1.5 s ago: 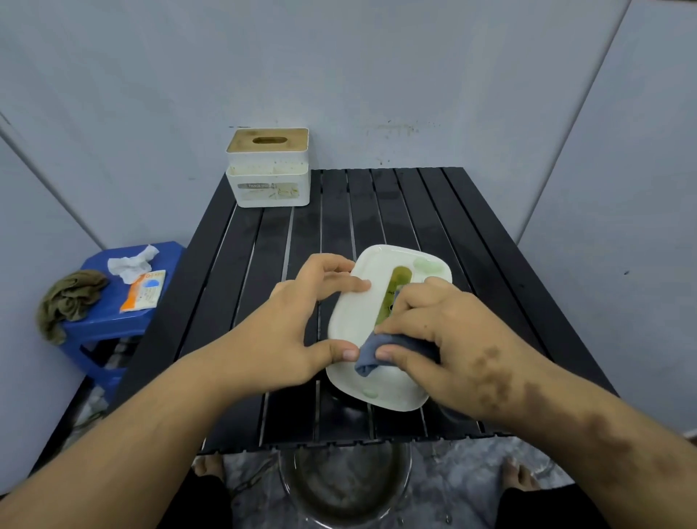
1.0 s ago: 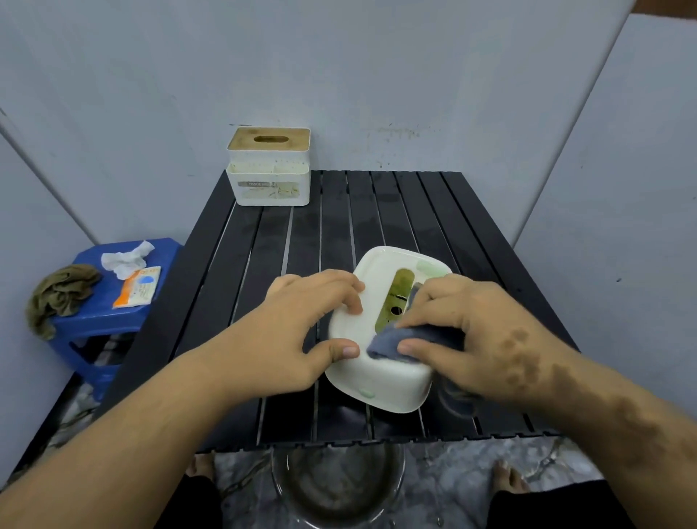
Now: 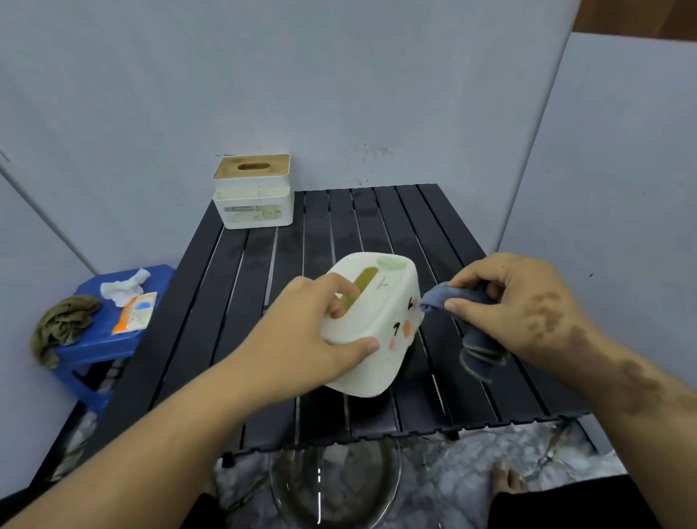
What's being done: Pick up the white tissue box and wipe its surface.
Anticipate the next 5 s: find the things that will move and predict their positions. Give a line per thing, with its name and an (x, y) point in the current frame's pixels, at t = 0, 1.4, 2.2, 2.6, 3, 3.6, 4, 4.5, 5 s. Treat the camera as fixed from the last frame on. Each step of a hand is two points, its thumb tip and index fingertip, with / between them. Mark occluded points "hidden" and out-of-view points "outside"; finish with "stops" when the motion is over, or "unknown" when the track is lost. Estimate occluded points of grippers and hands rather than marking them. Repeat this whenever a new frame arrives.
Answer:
white and green tissue box with chick face: (372, 322) (335, 306) (328, 309) (332, 306) (333, 307) (341, 315) stops
blue cloth: (466, 316) (393, 210) (335, 301) (329, 321) (342, 311) (321, 299) (311, 308) (330, 275) (388, 267)
left hand: (378, 346)/(365, 300) (289, 294)/(306, 281) (286, 295)/(303, 282) (278, 291)/(296, 282) (281, 294)/(295, 285) (286, 312)/(298, 303) (288, 313)/(301, 305) (292, 306)/(307, 296) (291, 304)/(309, 291)
right hand: (449, 305)/(449, 295) (395, 201)/(379, 179) (356, 315)/(334, 313) (352, 336)/(329, 338) (367, 320)/(342, 322) (333, 310)/(312, 307) (328, 329)/(302, 321) (340, 290)/(325, 272) (393, 263)/(379, 250)

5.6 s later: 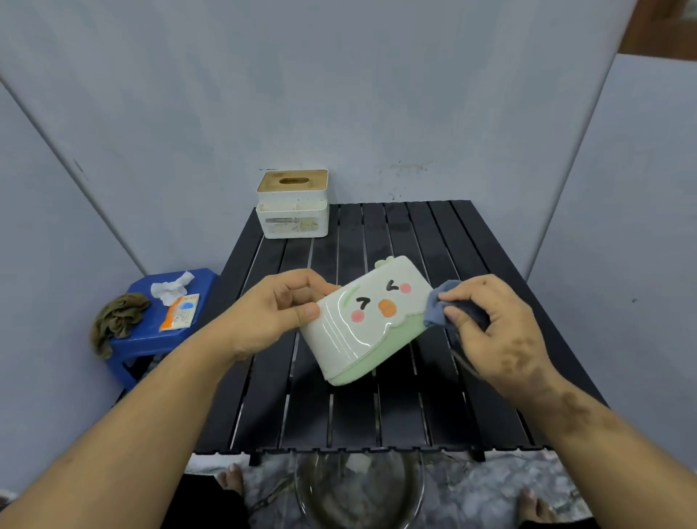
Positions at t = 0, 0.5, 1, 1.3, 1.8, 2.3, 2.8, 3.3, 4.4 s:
white and green tissue box with chick face: (368, 320) (352, 323) (354, 322) (375, 305) (356, 307) (357, 312) (369, 322) (382, 330) (365, 314)
blue cloth: (446, 307) (424, 355) (429, 346) (437, 317) (413, 307) (405, 291) (362, 313) (405, 268) (364, 332)
left hand: (321, 309)/(339, 299) (308, 345)/(334, 329) (410, 340)/(423, 294) (384, 312)/(404, 259) (325, 320)/(325, 259) (327, 323)/(333, 285) (335, 328)/(352, 295) (341, 333)/(362, 297) (326, 316)/(340, 286)
right hand: (450, 311)/(442, 299) (420, 351)/(413, 318) (425, 343)/(414, 313) (436, 320)/(433, 300) (421, 319)/(418, 297) (405, 295)/(394, 279) (371, 313)/(358, 299) (403, 263)/(393, 249) (369, 346)/(353, 345)

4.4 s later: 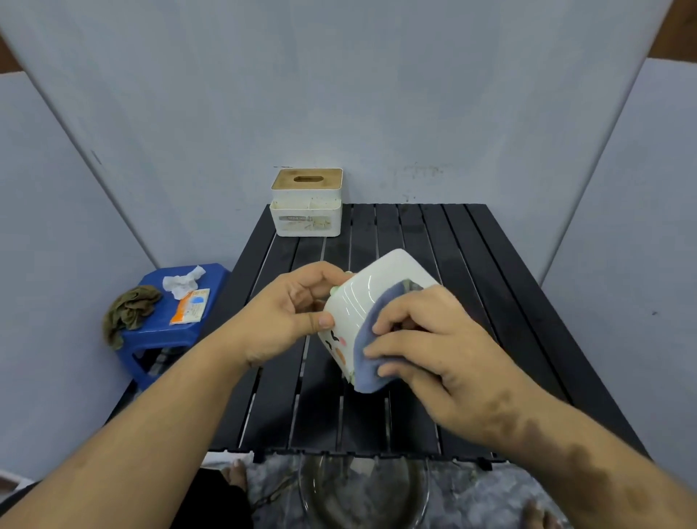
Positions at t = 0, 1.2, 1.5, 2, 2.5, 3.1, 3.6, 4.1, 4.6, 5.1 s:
white and green tissue box with chick face: (381, 316) (387, 327) (404, 341) (366, 336) (373, 336) (389, 324) (378, 326) stops
blue cloth: (381, 336) (372, 322) (467, 312) (454, 388) (448, 397) (426, 373) (433, 307) (384, 361) (433, 343) (418, 321)
left hand: (341, 317)/(356, 287) (353, 331)/(369, 300) (341, 348)/(371, 316) (312, 358)/(376, 350) (425, 368)/(406, 308) (342, 330)/(357, 289) (326, 340)/(346, 308) (325, 336)/(342, 306) (325, 341)/(340, 315) (323, 339)/(340, 315)
right hand: (386, 350)/(370, 349) (383, 326)/(373, 317) (447, 275)/(433, 267) (432, 378)/(425, 362) (430, 380)/(426, 356) (432, 378)/(418, 344) (431, 305)/(418, 305) (393, 366)/(387, 359) (428, 324)/(425, 313) (418, 324)/(416, 323)

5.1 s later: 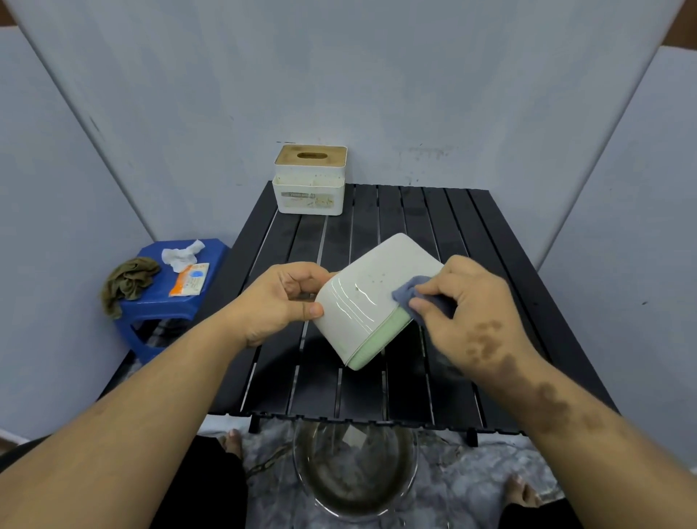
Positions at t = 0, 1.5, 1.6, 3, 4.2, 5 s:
white and green tissue box with chick face: (380, 299) (380, 301) (380, 302) (388, 313) (392, 320) (396, 318)
blue cloth: (419, 297) (423, 296) (422, 297) (425, 276) (451, 282) (372, 322)
left hand: (325, 312)/(343, 288) (324, 314)/(343, 290) (324, 314)/(343, 291) (344, 317)/(360, 298) (337, 319)/(359, 297) (334, 320)/(351, 302)
right hand: (420, 300)/(417, 298) (431, 301)/(427, 308) (432, 303)/(424, 308) (417, 250)/(409, 243) (442, 253)/(432, 242) (371, 324)/(358, 311)

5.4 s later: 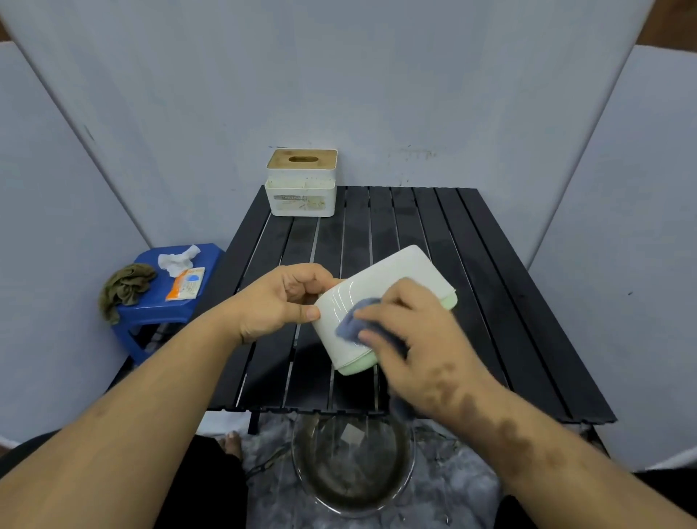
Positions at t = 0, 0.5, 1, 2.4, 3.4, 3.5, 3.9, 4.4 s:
white and green tissue box with chick face: (383, 308) (381, 307) (381, 303) (395, 317) (363, 316) (362, 316) (376, 296) (384, 305)
blue cloth: (365, 324) (403, 327) (380, 348) (375, 348) (469, 352) (469, 348) (476, 314) (453, 303)
left hand: (322, 313)/(338, 295) (324, 313)/(338, 293) (329, 310)/(342, 290) (334, 323)/(361, 304) (422, 323)/(405, 279) (418, 318)/(406, 272) (355, 283)/(370, 243) (330, 303)/(362, 260)
right hand: (366, 331)/(352, 322) (399, 325)/(391, 311) (377, 345)/(371, 333) (376, 361)/(367, 345) (452, 324)/(454, 318) (456, 318)/(457, 311) (472, 285)/(467, 260) (447, 275)/(436, 260)

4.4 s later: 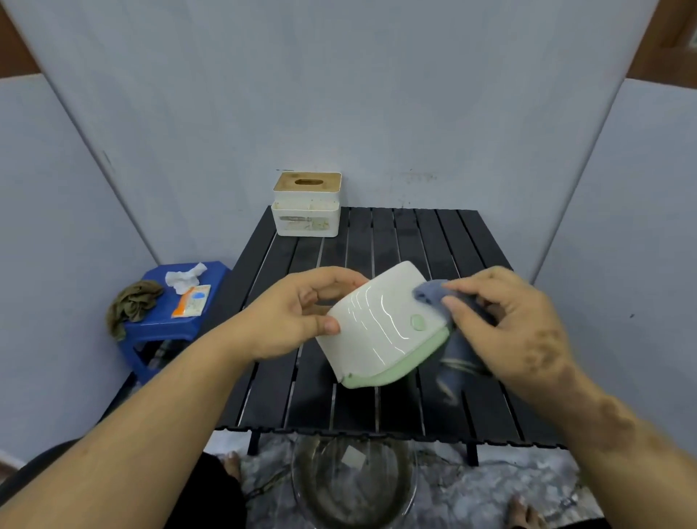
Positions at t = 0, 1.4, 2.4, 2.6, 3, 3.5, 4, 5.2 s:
white and green tissue box with chick face: (384, 327) (382, 354) (359, 375) (359, 358) (366, 341) (359, 324) (321, 365) (354, 336)
blue cloth: (451, 327) (374, 333) (384, 347) (366, 361) (421, 332) (362, 366) (376, 380) (411, 360)
left hand: (332, 324)/(364, 283) (337, 351)/(370, 314) (305, 399)/(343, 355) (309, 385)/(337, 339) (318, 364)/(342, 314) (321, 323)/(330, 290) (284, 369)/(311, 301) (313, 319)/(319, 271)
right hand: (445, 300)/(434, 286) (380, 341)/(363, 330) (395, 353)/(380, 319) (374, 371)/(358, 345) (419, 337)/(424, 298) (368, 382)/(356, 347) (373, 403)/(357, 365) (402, 340)/(398, 311)

